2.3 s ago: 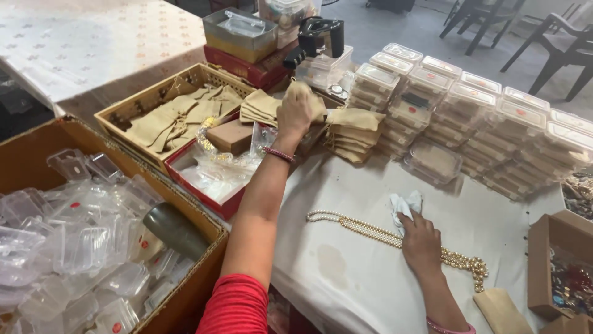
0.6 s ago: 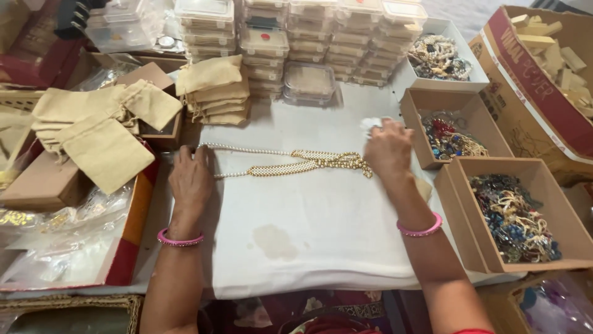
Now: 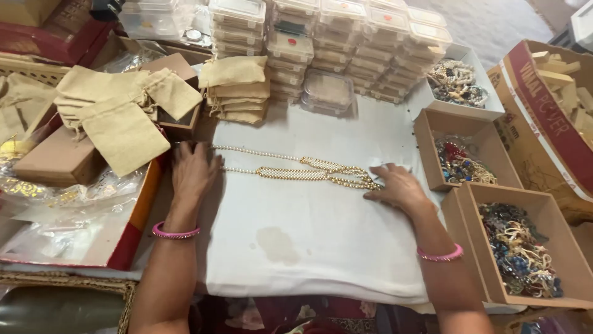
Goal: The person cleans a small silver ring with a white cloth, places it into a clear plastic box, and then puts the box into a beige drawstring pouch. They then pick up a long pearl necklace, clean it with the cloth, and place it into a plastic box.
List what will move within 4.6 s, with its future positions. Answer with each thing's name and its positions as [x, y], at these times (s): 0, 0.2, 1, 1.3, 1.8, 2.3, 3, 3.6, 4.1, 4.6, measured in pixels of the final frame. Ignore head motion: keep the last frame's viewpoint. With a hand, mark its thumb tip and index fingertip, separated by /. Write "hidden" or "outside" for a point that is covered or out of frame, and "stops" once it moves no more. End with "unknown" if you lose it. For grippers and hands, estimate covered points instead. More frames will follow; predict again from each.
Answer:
long pearl and gold bead necklace: [301, 169] [303, 169] [299, 161] [313, 167] [299, 159] [305, 162] [307, 156] [314, 159] [308, 163] [315, 157]
white cleaning cloth: [378, 176] [395, 147] [338, 148] [376, 140] [369, 147] [371, 146] [335, 140] [333, 140] [326, 135] [391, 138]
left hand: [216, 157]/[206, 144] [215, 161]/[210, 145] [243, 171]/[236, 163] [242, 155]/[247, 144] [224, 161]/[228, 157] [233, 162]/[230, 144] [231, 162]/[230, 143] [228, 153]/[231, 150] [232, 152]/[224, 144] [231, 146]/[227, 141]
right hand: [367, 196]/[371, 168] [394, 162]/[389, 155] [360, 167]/[345, 157] [390, 152]/[381, 143] [366, 171]/[372, 150] [366, 171]/[371, 154] [352, 160]/[338, 147] [351, 173]/[330, 152] [345, 157]/[330, 140] [393, 151]/[391, 150]

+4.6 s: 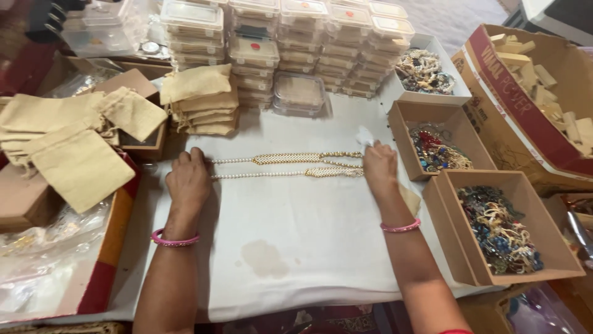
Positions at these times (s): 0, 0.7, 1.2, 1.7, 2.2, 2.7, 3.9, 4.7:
white cleaning cloth: [366, 138] [341, 146] [350, 145] [367, 138] [353, 145] [373, 144] [309, 154] [312, 150]
left hand: [204, 163]/[198, 159] [211, 166]/[199, 162] [193, 172]/[187, 156] [192, 171]/[179, 159] [180, 170]/[169, 157] [197, 181]/[198, 175] [194, 174]/[187, 169] [194, 170]/[187, 163]
right hand: [369, 151]/[367, 150] [351, 161]/[342, 153] [367, 158]/[353, 148] [365, 158]/[369, 145] [365, 165]/[353, 151] [378, 160]/[370, 151] [332, 172]/[318, 162] [318, 175]/[309, 160]

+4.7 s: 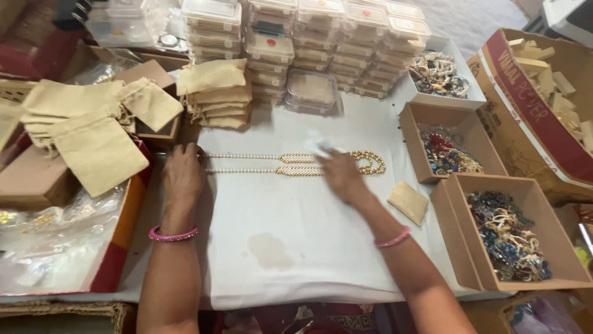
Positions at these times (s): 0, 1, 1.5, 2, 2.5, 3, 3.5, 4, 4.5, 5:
white cleaning cloth: [319, 145] [334, 140] [376, 142] [379, 141] [372, 151] [240, 137] [340, 137] [345, 145] [312, 150] [342, 138]
left hand: [202, 159]/[196, 152] [208, 158]/[198, 153] [196, 159]/[203, 151] [195, 158]/[201, 152] [195, 157]/[201, 151] [212, 154]/[202, 150] [200, 156]/[199, 151] [223, 161]/[228, 153] [294, 164]/[285, 141] [286, 171]/[286, 139]
right hand: [324, 169]/[315, 155] [336, 157]/[329, 146] [376, 158]/[370, 147] [377, 156]/[374, 145] [377, 159]/[373, 158] [242, 169]/[232, 148] [339, 156]/[334, 147] [360, 162]/[347, 154] [334, 166]/[316, 159] [348, 156]/[339, 149]

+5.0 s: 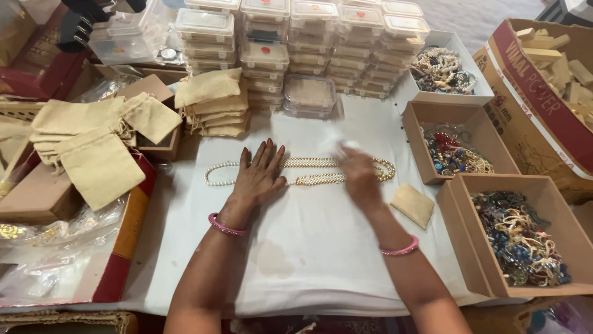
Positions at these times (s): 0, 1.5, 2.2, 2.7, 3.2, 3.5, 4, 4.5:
long pearl and gold bead necklace: [304, 171] [338, 168] [328, 165] [325, 170] [311, 159] [324, 170] [302, 174] [311, 146]
white cleaning cloth: [335, 144] [393, 146] stops
left hand: [283, 179]/[282, 146] [299, 110]/[296, 106] [315, 111]/[321, 134] [322, 125]/[322, 152] [315, 130]/[308, 97] [320, 156]/[316, 140] [319, 129]/[314, 147] [298, 105]/[322, 124]
right hand: [344, 162]/[334, 155] [320, 122]/[317, 123] [324, 128]/[325, 124] [332, 136]/[327, 129] [326, 145]/[315, 131] [333, 160]/[330, 140] [309, 158]/[304, 137] [322, 135]/[308, 129]

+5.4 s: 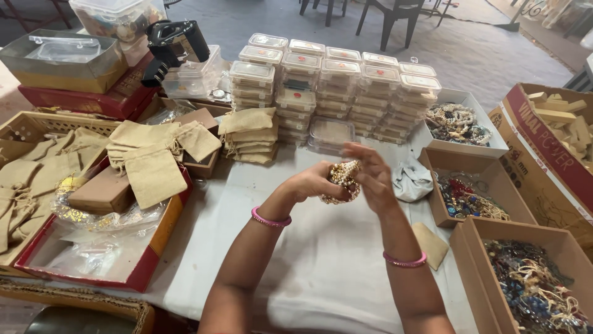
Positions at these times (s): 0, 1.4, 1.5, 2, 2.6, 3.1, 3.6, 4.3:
left hand: [347, 195]/[351, 188] [336, 182]/[330, 179] [345, 181]/[336, 180] [328, 178]/[316, 171] [335, 154]/[315, 161] [236, 109]/[232, 116] [161, 111]/[164, 112] [154, 104]/[158, 102]
right hand: [356, 175]/[353, 149] [345, 163]/[326, 160] [347, 171]/[329, 163] [343, 163]/[338, 167] [335, 160]/[321, 154] [356, 171]/[343, 166] [355, 174]/[341, 171] [354, 172]/[340, 170]

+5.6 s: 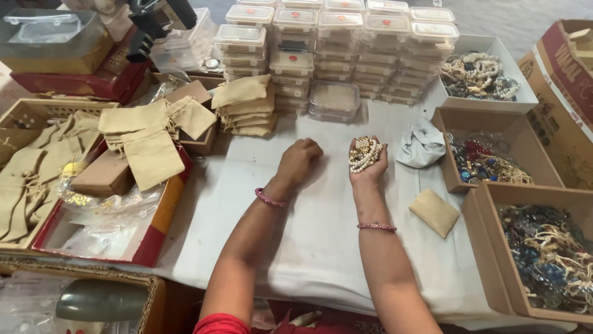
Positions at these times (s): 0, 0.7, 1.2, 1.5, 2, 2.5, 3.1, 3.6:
long pearl and gold bead necklace: [364, 153] [361, 154] [360, 155] [362, 154] [362, 155] [359, 157] [335, 171] [338, 169]
small clear plastic bag: [310, 153] [316, 156] [314, 159] [316, 155] [290, 155] [297, 146] stops
left hand: [320, 156]/[318, 151] [330, 187]/[318, 168] [316, 136]/[319, 135] [315, 147]/[306, 127] [316, 164]/[315, 158] [319, 160]/[315, 164] [308, 154]/[306, 152] [315, 160]/[315, 150]
right hand: [389, 144]/[376, 137] [383, 140]/[370, 136] [381, 141]/[369, 137] [382, 140]/[370, 136] [382, 140]/[370, 136] [379, 140]/[366, 137] [337, 148]/[323, 149] [341, 150]/[328, 149]

